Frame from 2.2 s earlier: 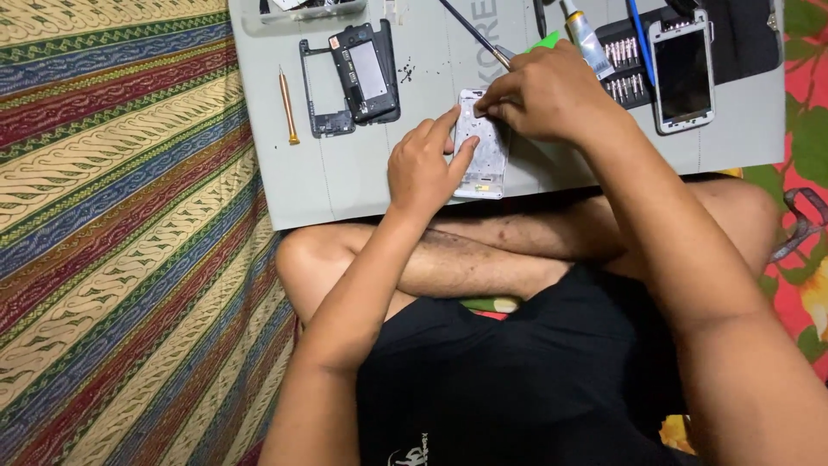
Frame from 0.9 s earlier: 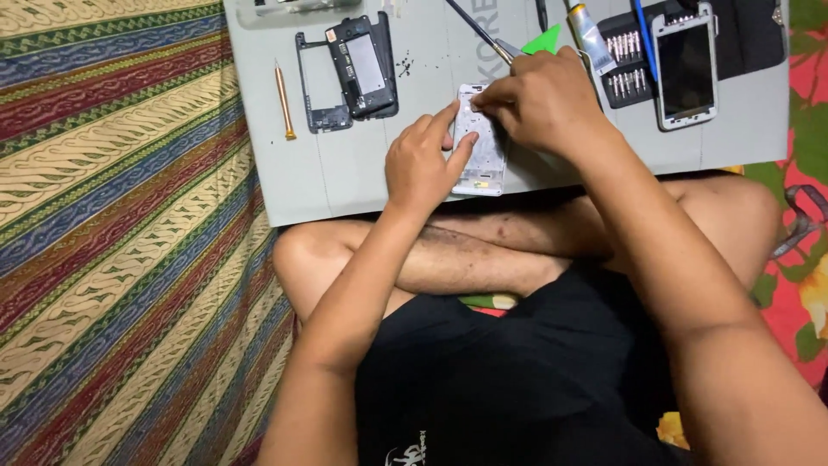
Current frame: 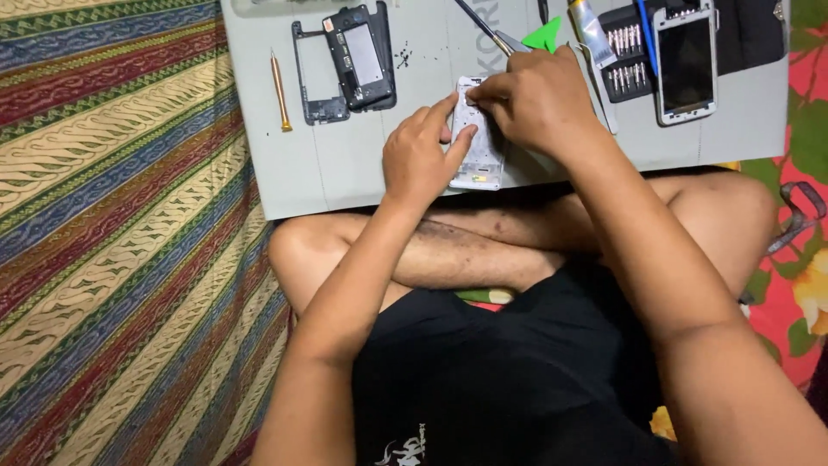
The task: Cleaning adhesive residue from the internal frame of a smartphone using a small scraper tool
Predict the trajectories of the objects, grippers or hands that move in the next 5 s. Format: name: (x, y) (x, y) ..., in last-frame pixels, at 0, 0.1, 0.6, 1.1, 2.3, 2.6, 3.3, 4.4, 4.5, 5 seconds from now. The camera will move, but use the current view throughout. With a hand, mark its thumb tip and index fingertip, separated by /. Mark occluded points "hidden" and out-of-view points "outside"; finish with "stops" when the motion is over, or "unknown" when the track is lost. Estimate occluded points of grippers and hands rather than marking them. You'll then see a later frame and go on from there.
small flat metal scraper: (472, 101) (476, 100) (475, 101) (474, 97) (493, 113) (497, 117) (496, 95) (497, 107) stops
left hand: (469, 127)/(454, 97) (468, 128)/(453, 97) (468, 128)/(453, 97) (467, 128)/(454, 98) (477, 141)/(470, 95) (483, 151)/(472, 94) stops
right hand: (490, 98)/(482, 91) (493, 99)/(486, 92) (486, 100)/(483, 96) (483, 98)/(478, 89) (515, 110)/(512, 85) (505, 137)/(504, 117) (505, 115)/(502, 95) (509, 120)/(501, 119) (506, 122)/(500, 116) (505, 119)/(501, 110)

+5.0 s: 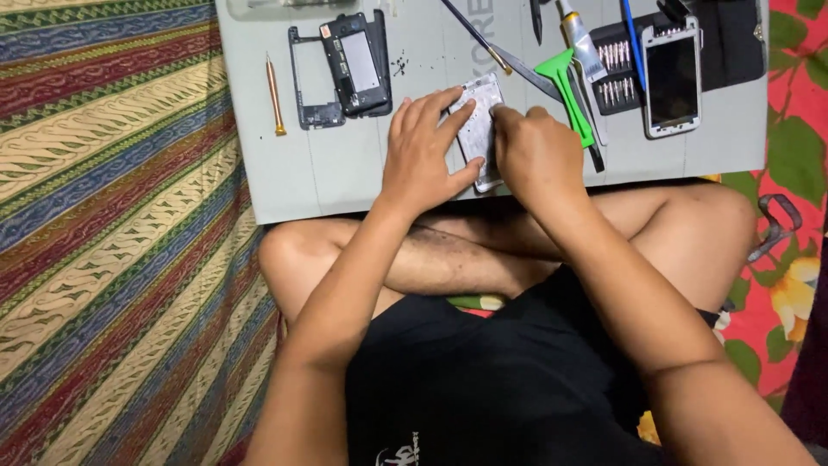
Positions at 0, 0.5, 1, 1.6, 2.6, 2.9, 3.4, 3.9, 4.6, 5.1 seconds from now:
small flat metal scraper: (495, 111) (499, 124) (495, 120) (499, 134) (501, 129) (503, 130) (498, 116) (502, 131) (498, 120) (502, 134)
right hand: (504, 125)/(499, 117) (504, 137)/(504, 123) (500, 136)/(500, 118) (504, 150)/(504, 133) (509, 151)/(505, 140) (507, 150)/(502, 140) (503, 136)/(503, 116) (508, 148)/(505, 140) (506, 136)/(502, 128) (510, 152)/(505, 144)

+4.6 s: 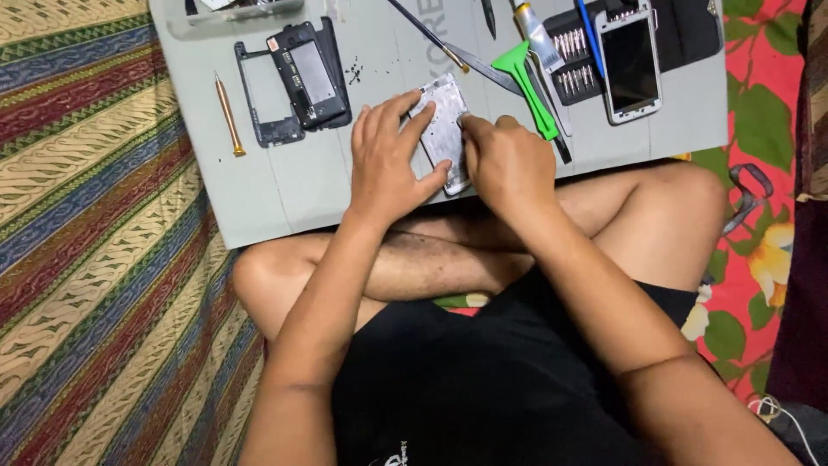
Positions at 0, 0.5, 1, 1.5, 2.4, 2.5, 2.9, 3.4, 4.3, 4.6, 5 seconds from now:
small flat metal scraper: (463, 120) (468, 134) (467, 130) (459, 121) (458, 146) (455, 142) (455, 130) (453, 130) (451, 132) (442, 120) (515, 143)
left hand: (451, 163)/(435, 106) (449, 164)/(434, 109) (449, 163)/(433, 106) (446, 163)/(430, 108) (452, 173)/(431, 102) (447, 169)/(431, 103) (447, 171)/(433, 103) (451, 175)/(435, 103) (447, 171)/(432, 105) (448, 170)/(433, 103) (423, 137)/(411, 94)
right hand: (472, 137)/(468, 128) (478, 152)/(473, 144) (474, 150)/(470, 140) (467, 136)/(464, 131) (465, 160)/(464, 154) (459, 154)/(462, 143) (459, 143)/(461, 130) (462, 147)/(461, 139) (454, 148)/(454, 131) (452, 132)/(446, 114) (519, 158)/(516, 136)

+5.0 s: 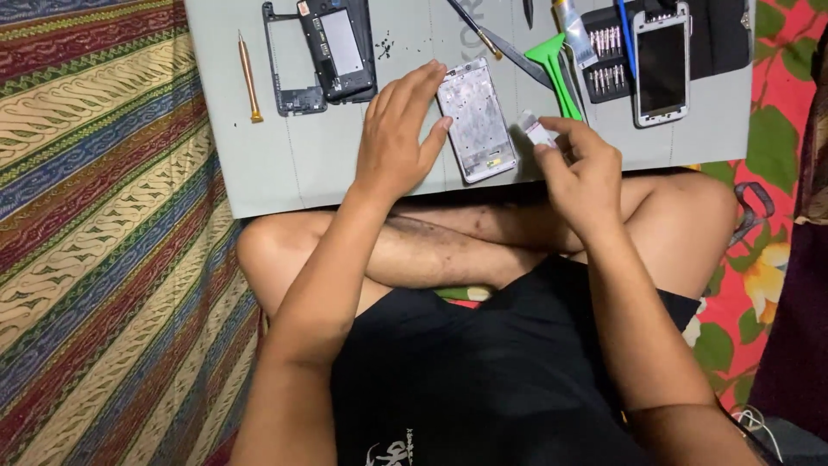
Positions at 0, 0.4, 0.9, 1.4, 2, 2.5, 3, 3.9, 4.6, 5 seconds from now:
silver smartphone internal frame: (476, 120) (475, 120) (476, 118) (476, 118) (479, 121) (478, 124) (466, 150) (458, 117) stops
small flat metal scraper: (541, 135) (498, 156) (485, 159) (480, 154) (498, 148) (542, 100) (538, 102) (478, 94) (472, 77) (472, 81)
left hand: (449, 119)/(443, 71) (463, 153)/(451, 85) (453, 191)/(461, 88) (458, 191)/(462, 89) (458, 194)/(463, 89) (477, 153)/(438, 129) (478, 165)/(461, 88) (461, 130)/(449, 66) stops
right hand: (543, 151)/(543, 128) (509, 162)/(507, 147) (492, 161)/(485, 143) (488, 152)/(478, 134) (526, 152)/(498, 104) (560, 108)/(543, 93) (562, 121)/(549, 93) (484, 122)/(480, 99) (473, 111)/(474, 81) (474, 115)/(475, 85)

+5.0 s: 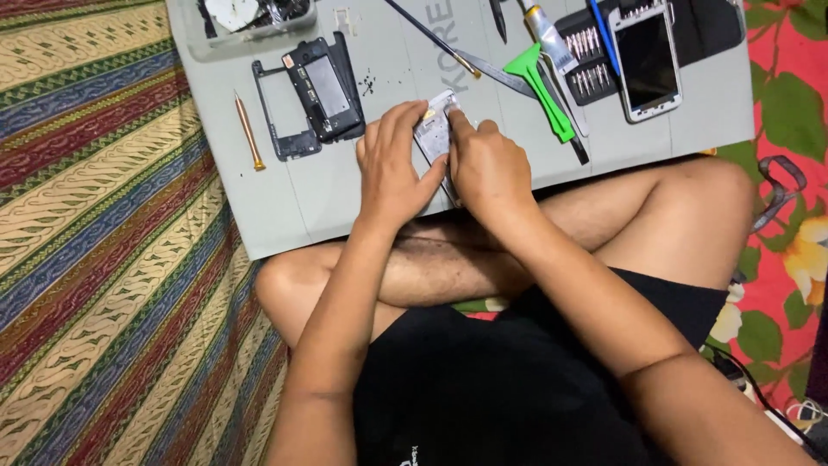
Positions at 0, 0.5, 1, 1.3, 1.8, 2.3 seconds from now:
small flat metal scraper: (452, 110) (452, 107) (524, 108) (478, 138) (494, 128) (479, 130)
left hand: (446, 162)/(425, 106) (443, 162)/(425, 106) (444, 162)/(436, 106) (444, 162)/(426, 98) (462, 146)/(411, 103) (442, 174)/(435, 96)
right hand: (457, 141)/(456, 112) (455, 146)/(457, 111) (538, 124)/(520, 97) (495, 161)/(473, 146) (489, 162)/(491, 112) (480, 136)/(487, 125)

